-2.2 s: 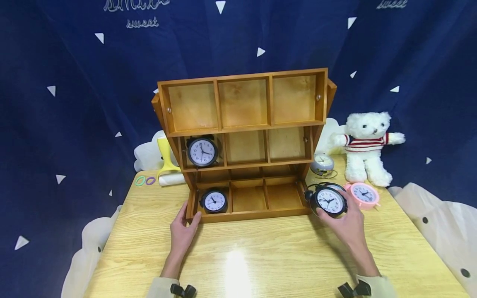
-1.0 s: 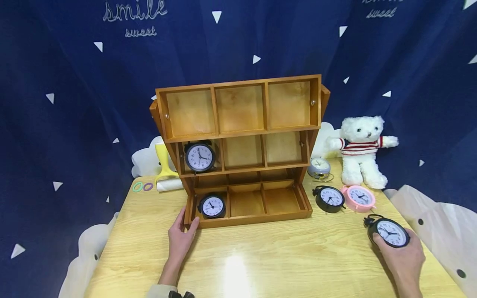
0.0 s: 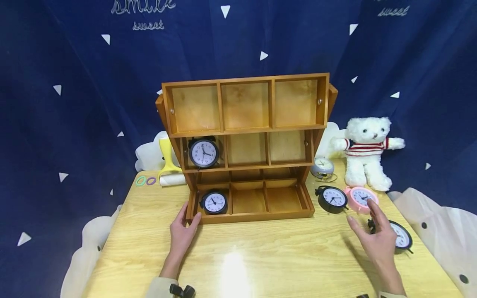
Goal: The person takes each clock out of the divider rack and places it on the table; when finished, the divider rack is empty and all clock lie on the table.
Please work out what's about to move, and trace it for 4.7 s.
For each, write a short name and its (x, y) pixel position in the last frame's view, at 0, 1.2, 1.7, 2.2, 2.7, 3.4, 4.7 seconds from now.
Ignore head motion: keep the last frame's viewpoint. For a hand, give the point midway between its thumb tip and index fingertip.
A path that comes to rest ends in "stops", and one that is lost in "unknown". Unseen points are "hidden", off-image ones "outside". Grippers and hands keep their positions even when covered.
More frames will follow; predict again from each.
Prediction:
small black alarm clock: (203, 152) (203, 152) (203, 152) (203, 152) (204, 152) (206, 153) (198, 163)
left hand: (196, 208) (196, 207) (188, 198) (199, 168) (205, 155) (208, 154) (199, 164)
right hand: (360, 210) (305, 199) stops

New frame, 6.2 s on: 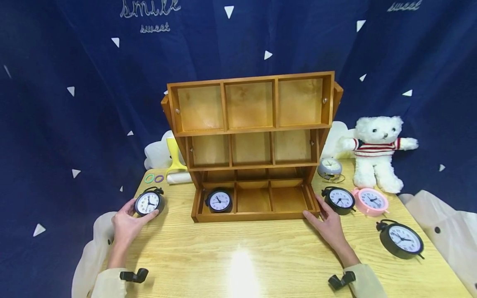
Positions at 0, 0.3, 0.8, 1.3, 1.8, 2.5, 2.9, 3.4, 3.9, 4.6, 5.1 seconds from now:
left hand: (150, 205) (149, 207) (148, 211) (144, 205) (163, 200) (197, 196) (214, 196) (221, 195) (222, 199) (224, 202) (223, 203)

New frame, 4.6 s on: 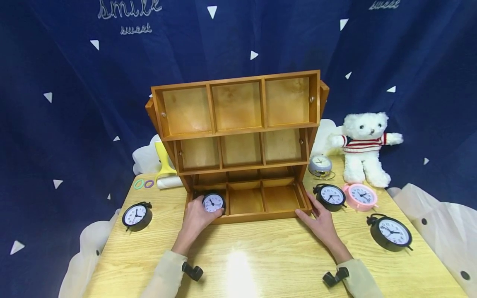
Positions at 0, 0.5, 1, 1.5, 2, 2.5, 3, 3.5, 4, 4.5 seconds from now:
small black alarm clock: (212, 203) (212, 203) (213, 202) (212, 201) (207, 198) (193, 203) (170, 204) (163, 206) (167, 208) (169, 209)
left hand: (217, 204) (216, 206) (217, 205) (217, 204) (211, 201) (196, 204) (173, 205) (166, 206) (168, 208) (171, 209)

